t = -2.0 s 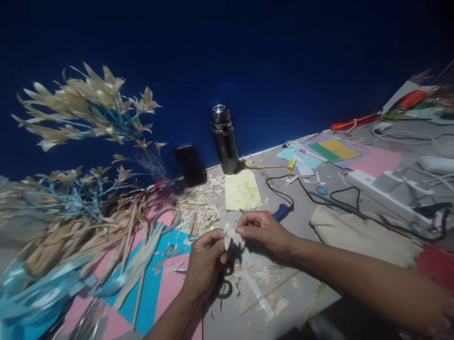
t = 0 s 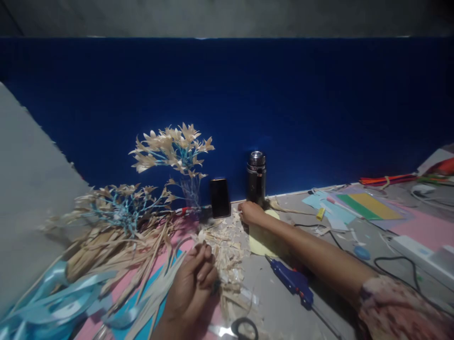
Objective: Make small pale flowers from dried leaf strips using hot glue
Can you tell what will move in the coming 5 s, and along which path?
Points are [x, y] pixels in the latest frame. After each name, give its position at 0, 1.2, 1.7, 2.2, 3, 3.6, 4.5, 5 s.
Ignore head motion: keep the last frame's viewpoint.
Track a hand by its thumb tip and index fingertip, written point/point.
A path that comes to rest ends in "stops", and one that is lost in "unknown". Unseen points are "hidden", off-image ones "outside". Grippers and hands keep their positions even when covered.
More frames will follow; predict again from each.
small pale leaf flower: hidden hidden [253, 288] [251, 281] [249, 270] [249, 273] [243, 265] hidden
small dried leaf petal: hidden [248, 264] [256, 274] [261, 264] [257, 280] [255, 282] stops
left hand: [209, 246]/[201, 252] [245, 275]/[239, 275] [252, 280]/[248, 285] [248, 271]/[239, 273] [259, 281]/[251, 278] [259, 279]/[247, 279] [250, 274]/[242, 279] [247, 271]/[234, 277]
right hand: [238, 217]/[238, 211] [256, 265]/[249, 268] [258, 285]/[256, 276] [264, 264]/[268, 267] [258, 279]/[264, 279] [259, 295]/[259, 287] [259, 281]/[260, 289] [262, 283]/[258, 285]

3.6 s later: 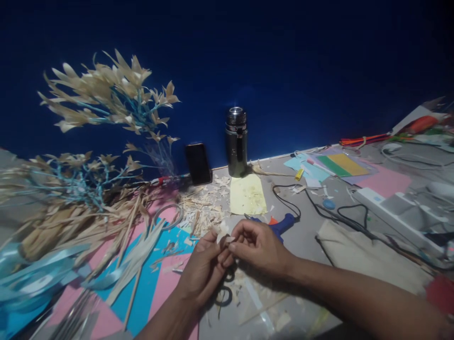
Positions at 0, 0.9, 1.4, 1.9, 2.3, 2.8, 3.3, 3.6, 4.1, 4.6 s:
left hand: [231, 238]/[221, 238] [222, 235]/[216, 239] [220, 233]/[209, 239] [221, 232]/[212, 238] [219, 233]/[213, 238] [223, 235]/[215, 238] [230, 236]/[222, 242] [229, 236]/[220, 241] [228, 234]/[222, 239] [230, 238]/[223, 241]
right hand: [231, 251]/[232, 244] [231, 240]/[234, 245] [235, 241]/[231, 243] [230, 241]/[235, 246] [230, 240]/[233, 245] [230, 237]/[234, 241] [225, 241]/[231, 238] [228, 238]/[234, 238] [236, 255]/[236, 254] [233, 258]/[233, 257]

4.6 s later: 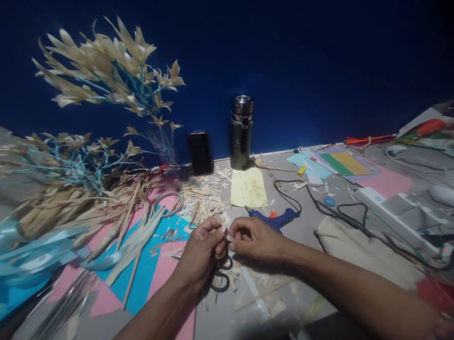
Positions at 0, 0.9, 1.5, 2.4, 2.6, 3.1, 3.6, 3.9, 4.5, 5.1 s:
small dried leaf petal: [229, 237] [222, 215] [218, 202] [224, 206] [222, 205] [225, 206] [226, 207] [222, 207] [225, 208] [232, 211]
left hand: [231, 227]/[223, 230] [206, 211]/[197, 213] [214, 200]/[210, 202] [222, 200]/[215, 205] [221, 200]/[213, 205] [224, 201]/[216, 207] [223, 202]/[215, 207] [222, 203]/[215, 207] [223, 202]/[215, 208] [227, 204]/[215, 209]
right hand: [232, 247]/[232, 246] [279, 219]/[266, 214] [263, 234]/[262, 223] [260, 232]/[263, 227] [260, 231]/[264, 226] [260, 235]/[266, 229] [260, 234]/[266, 229] [262, 232]/[268, 229] [260, 233]/[267, 229] [278, 227]/[268, 227]

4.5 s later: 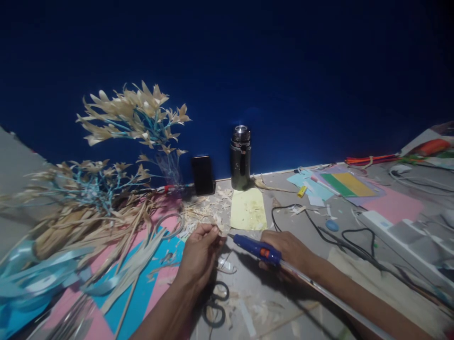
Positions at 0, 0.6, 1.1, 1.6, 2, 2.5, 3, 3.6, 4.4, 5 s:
small pale leaf flower: hidden hidden [233, 240] [236, 242] [237, 243] [228, 231] [233, 237] [241, 243] [233, 239] [237, 238]
blue hot glue gun: [260, 250] [263, 258] stops
small dried leaf petal: [223, 232] [230, 236] [237, 239] [249, 225] [252, 223] [246, 236] [236, 243] [241, 237] [247, 228] [250, 233]
left hand: [222, 227]/[214, 232] [224, 229]/[213, 234] [234, 240]/[227, 243] [237, 244]/[232, 245] [243, 245]/[236, 249] [235, 238]/[230, 239] [233, 237]/[225, 241] [236, 246]/[237, 251] [241, 240]/[229, 244] [242, 242]/[233, 246]
right hand: [259, 261]/[266, 256] [277, 255]/[267, 255] [240, 246]/[241, 247] [248, 223]/[254, 227] [253, 222]/[257, 225] [246, 234]/[248, 236] [238, 244]/[243, 246] [244, 236]/[243, 236] [251, 225]/[251, 230] [255, 229]/[256, 235]

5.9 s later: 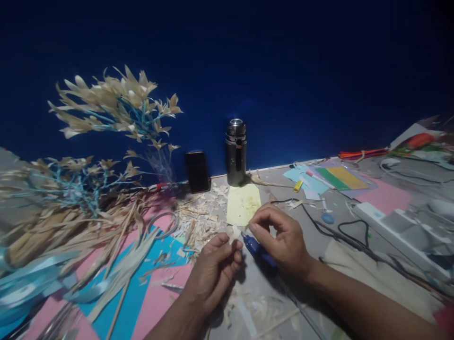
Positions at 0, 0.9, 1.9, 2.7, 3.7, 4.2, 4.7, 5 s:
small dried leaf petal: [246, 229] [248, 237] hidden hidden hidden hidden hidden hidden
left hand: [240, 243]/[230, 241] [240, 243]/[233, 243] [243, 246]/[234, 242] [246, 246]/[234, 245] [246, 246]/[237, 248] [241, 243]/[238, 248] [245, 244]/[241, 251] [242, 249]/[236, 250]
right hand: [254, 223]/[255, 231] [255, 234]/[251, 241] [251, 234]/[245, 239] [250, 236]/[249, 242] [249, 237]/[247, 241] [246, 237]/[244, 243] [250, 226]/[251, 234] [248, 235]/[249, 242]

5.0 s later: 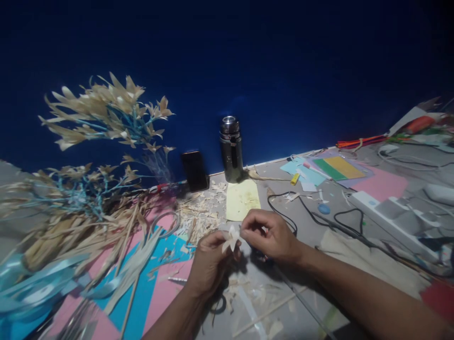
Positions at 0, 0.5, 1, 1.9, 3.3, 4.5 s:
small pale leaf flower: [232, 240] [232, 242] [233, 240] [237, 235] [236, 255] [232, 239]
left hand: [237, 244]/[233, 245] [237, 242]/[232, 247] [234, 240]/[229, 244] [233, 235]/[233, 238] [238, 254]/[235, 252] [238, 239]/[232, 244]
right hand: [243, 231]/[244, 237] [238, 242]/[238, 245] [237, 232]/[234, 228] [235, 231]/[241, 234] [233, 247]/[240, 248] [233, 236]/[240, 239]

